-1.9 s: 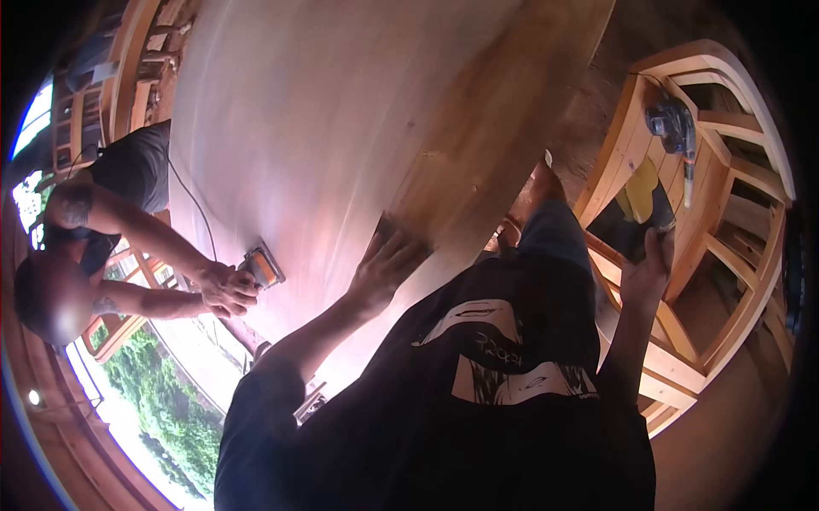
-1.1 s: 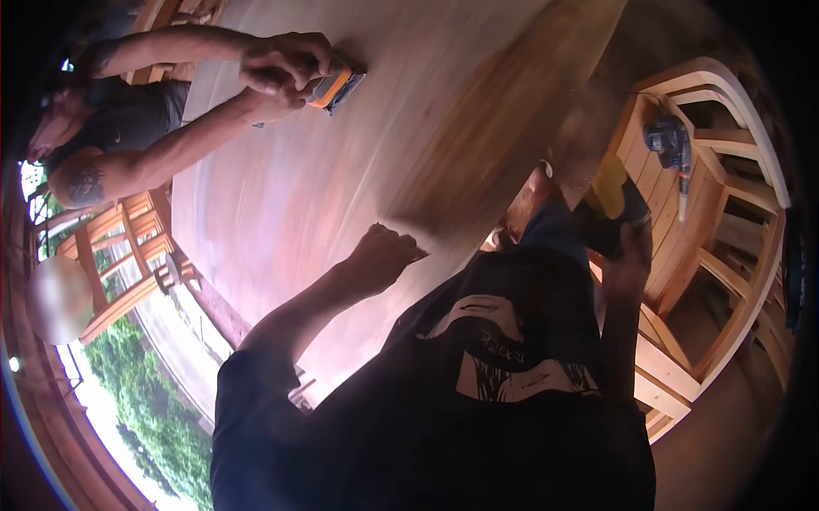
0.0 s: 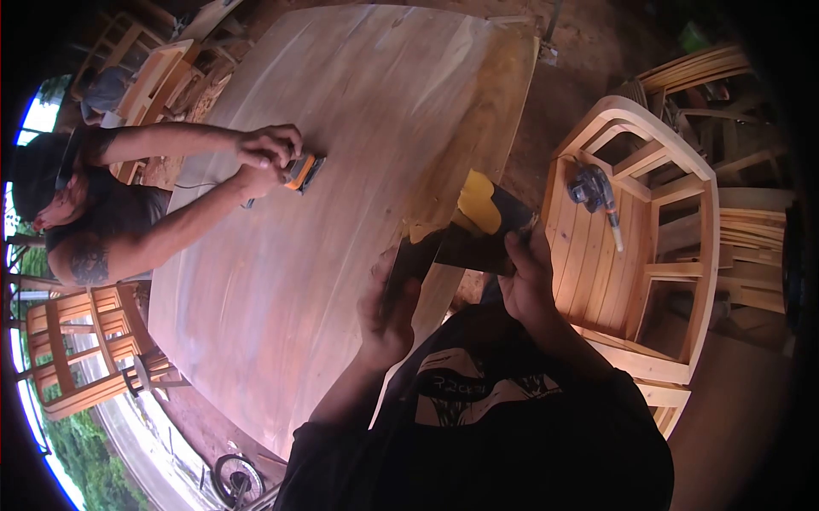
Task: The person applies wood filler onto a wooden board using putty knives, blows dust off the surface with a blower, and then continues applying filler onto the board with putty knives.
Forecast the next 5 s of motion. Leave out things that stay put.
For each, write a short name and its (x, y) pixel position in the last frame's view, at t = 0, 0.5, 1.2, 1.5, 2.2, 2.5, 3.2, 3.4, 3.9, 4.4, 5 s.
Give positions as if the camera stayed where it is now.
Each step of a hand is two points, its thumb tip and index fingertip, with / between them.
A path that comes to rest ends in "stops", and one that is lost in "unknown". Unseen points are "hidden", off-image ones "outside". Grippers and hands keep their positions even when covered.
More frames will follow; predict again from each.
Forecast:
metal putty scraper blade: (412, 262) (436, 280) (464, 238) (485, 111) (531, 55) (499, 24) (477, 24) (457, 10) (483, 20) (465, 9) (486, 15)
wide putty blade with yellow filler: (485, 227) (488, 235) (520, 206) (527, 134) (539, 60) (554, 68) (579, 103) (571, 99) (571, 74) stops
left hand: (409, 288)/(396, 252) (420, 302)/(437, 260) (437, 266)/(465, 231) (478, 136)/(506, 116) (523, 58)/(542, 56) (491, 24)/(502, 20) (475, 33)/(488, 32) (459, 16)/(465, 13) (492, 29)/(491, 21) (472, 13)/(471, 13) (489, 18)/(492, 17)
right hand: (512, 234)/(512, 210) (516, 245)/(514, 210) (544, 214)/(543, 192) (544, 138)/(540, 120) (553, 61)/(546, 61) (570, 70)/(564, 69) (593, 103)/(589, 101) (583, 98)/(578, 96) (583, 72)/(577, 74) stops

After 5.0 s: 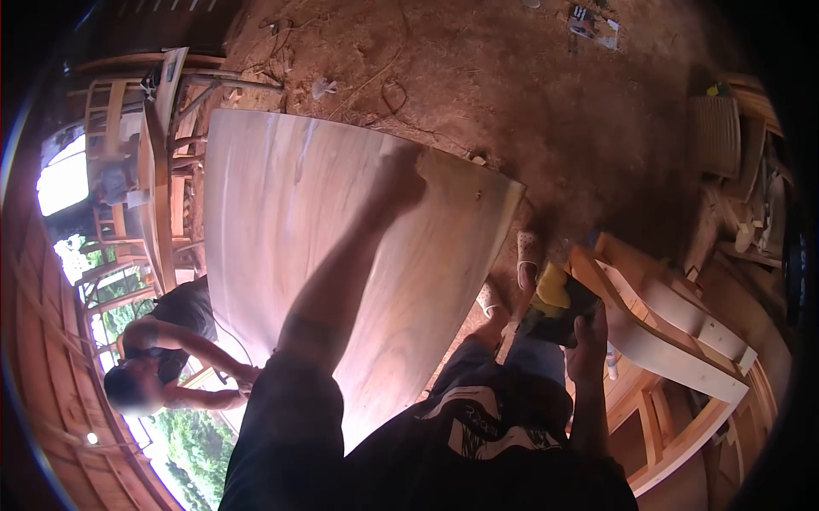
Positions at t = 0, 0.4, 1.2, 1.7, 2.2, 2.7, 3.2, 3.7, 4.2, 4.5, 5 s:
metal putty scraper blade: (404, 155) (388, 130) (406, 169) (386, 179) (366, 259) (366, 230) (370, 298) (342, 369) (377, 307) (348, 372) (345, 379)
wide putty blade with yellow filler: (561, 307) (554, 296) (559, 303) (531, 323) (521, 337) (509, 378) (484, 377) (493, 384) (492, 389) (453, 397) (457, 400)
left hand: (406, 170)/(423, 143) (399, 125)/(401, 124) (385, 167)/(420, 167) (372, 192)/(405, 183) (360, 276)/(383, 271) (358, 246)/(389, 236) (353, 301)/(375, 298) (346, 381)/(356, 374) (359, 306)/(369, 301) (348, 387)/(360, 385) (350, 327)/(365, 322)
right hand: (580, 317)/(581, 295) (578, 306)/(579, 277) (580, 318)/(587, 292) (547, 339)/(559, 307) (536, 355)/(545, 328) (521, 395)/(535, 368) (495, 393)/(507, 368) (500, 398)/(513, 377) (500, 406)/(512, 387) (458, 412)/(469, 390) (467, 419)/(473, 396)

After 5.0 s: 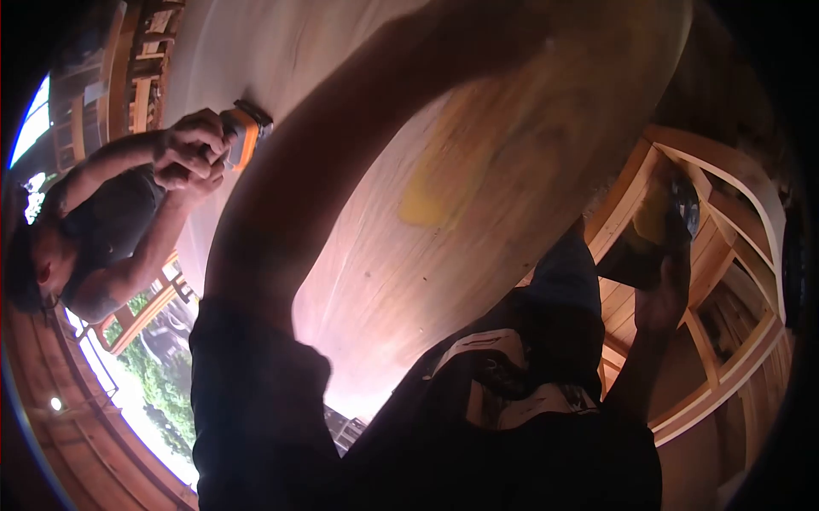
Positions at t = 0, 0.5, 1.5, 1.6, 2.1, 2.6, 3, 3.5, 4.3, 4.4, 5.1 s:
metal putty scraper blade: (419, 201) (403, 225) (352, 282) (379, 263) (370, 279) (368, 275) (351, 290) (349, 309) (364, 299) (362, 314) (361, 289)
wide putty blade with yellow filler: (644, 234) (611, 243) (606, 258) (609, 258) (586, 258) (539, 296) (545, 295) (527, 294) (524, 292) (521, 293) (528, 291)
left hand: (503, 39)/(528, 41) (408, 255)/(432, 246) (367, 299)/(379, 291) (389, 283)/(403, 275) (381, 304)/(394, 298) (373, 300)/(392, 288) (359, 307)/(378, 299) (361, 321)/(369, 317) (376, 316)/(387, 307) (368, 330)/(378, 319) (369, 306)/(382, 301)
right hand: (672, 261)/(673, 222) (636, 264)/(640, 221) (630, 282)/(631, 240) (634, 285)/(637, 243) (610, 279)/(616, 237) (571, 312)/(568, 263) (577, 318)/(579, 270) (556, 316)/(558, 269) (544, 311)/(546, 264) (543, 313)/(545, 264) (556, 318)/(554, 274)

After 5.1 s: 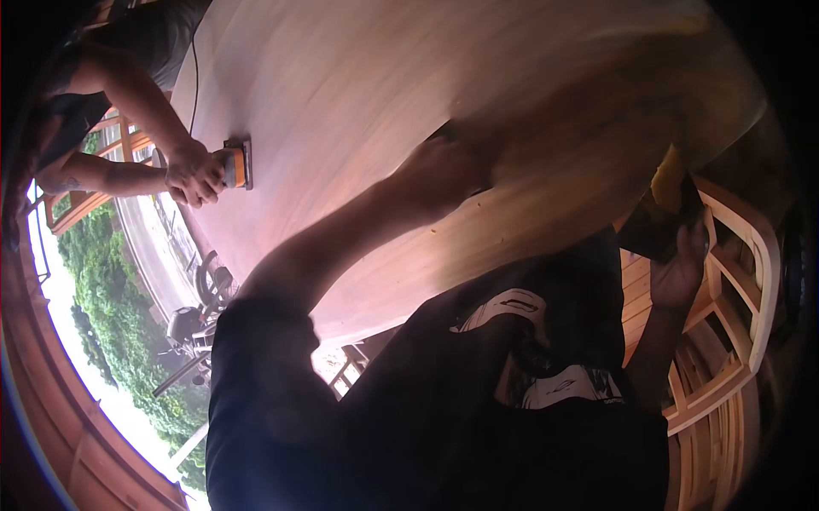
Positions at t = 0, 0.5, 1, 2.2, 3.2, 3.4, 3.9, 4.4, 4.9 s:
metal putty scraper blade: (466, 153) (449, 176) (406, 223) hidden hidden hidden hidden hidden hidden
left hand: (470, 176)/(483, 179) (453, 205)/(474, 202) (404, 253)/(422, 246) unknown
right hand: (686, 235)/(690, 196) (674, 245)/(680, 210) (674, 235)/(675, 201) unknown

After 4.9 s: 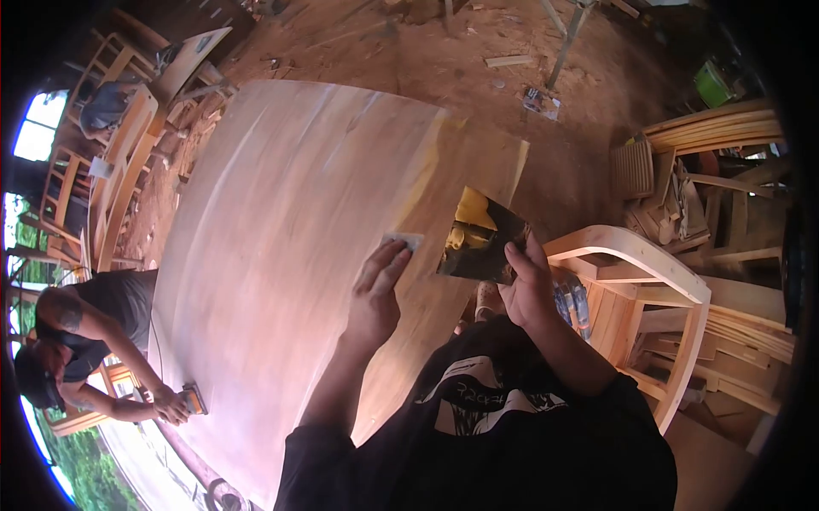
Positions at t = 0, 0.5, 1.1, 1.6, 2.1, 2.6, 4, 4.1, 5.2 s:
metal putty scraper blade: (399, 247) (411, 259) (432, 182) (427, 90) (433, 114) (422, 101) (457, 105) (443, 116) (372, 231)
wide putty blade with yellow filler: (484, 238) (473, 252) (472, 177) (514, 145) (515, 142) (515, 141) (540, 157) (541, 160) (543, 247)
left hand: (393, 277)/(410, 253) (384, 283)/(428, 256) (419, 200)/(451, 194) (419, 96)/(430, 90) (443, 125)/(440, 106) (422, 105)/(426, 98) (451, 105)/(465, 108) (448, 125)/(457, 125) (362, 241)/(389, 239)
right hand: (509, 244)/(505, 216) (499, 261)/(496, 240) (490, 174)/(489, 168) (530, 142)/(528, 143) (532, 139)/(533, 136) (533, 140)/(532, 139) (554, 155)/(555, 153) (556, 158)/(556, 157) (558, 249)/(562, 238)

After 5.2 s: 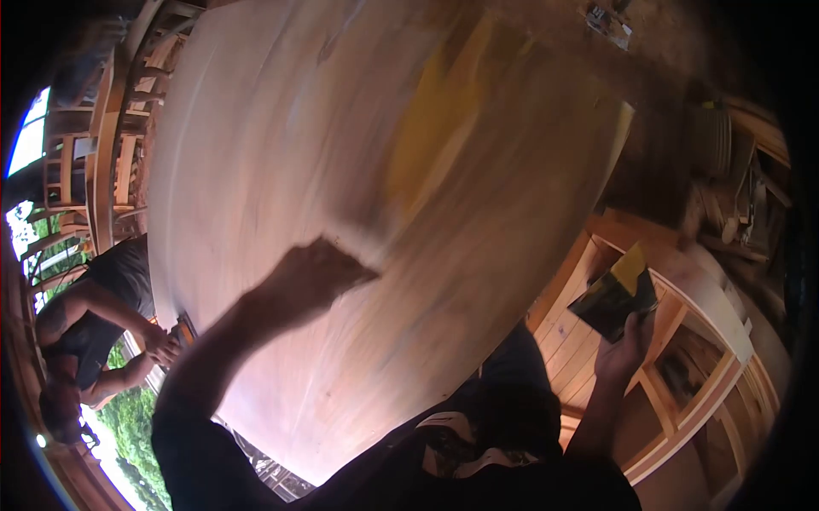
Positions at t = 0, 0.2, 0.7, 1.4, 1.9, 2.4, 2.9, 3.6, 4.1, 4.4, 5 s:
metal putty scraper blade: (346, 259) (455, 51) (471, 93) (315, 357) (457, 86) (339, 322) (305, 383) (345, 333) (382, 292) (352, 323) (396, 220)
wide putty blade with yellow filler: (616, 295) (608, 286) (604, 306) (544, 367) (544, 357) (493, 403) (464, 428) (500, 413) (494, 413) (491, 420) (531, 401)
left hand: (330, 278)/(375, 273) (428, 59)/(483, 64) (438, 88)/(473, 101) (315, 375)/(331, 367) (443, 80)/(459, 80) (315, 319)/(341, 320) (287, 387)/(319, 387) (328, 348)/(359, 339) (352, 294)/(386, 292) (326, 329)/(366, 324) (372, 229)/(408, 221)
right hand: (634, 315)/(643, 288) (632, 301)/(637, 278) (623, 326)/(632, 302) (552, 394)/(568, 373) (556, 375)/(572, 353) (503, 422)/(513, 406) (473, 444)/(489, 426) (514, 430)/(526, 411) (505, 431)/(519, 412) (502, 435)/(517, 419) (541, 420)/(555, 402)

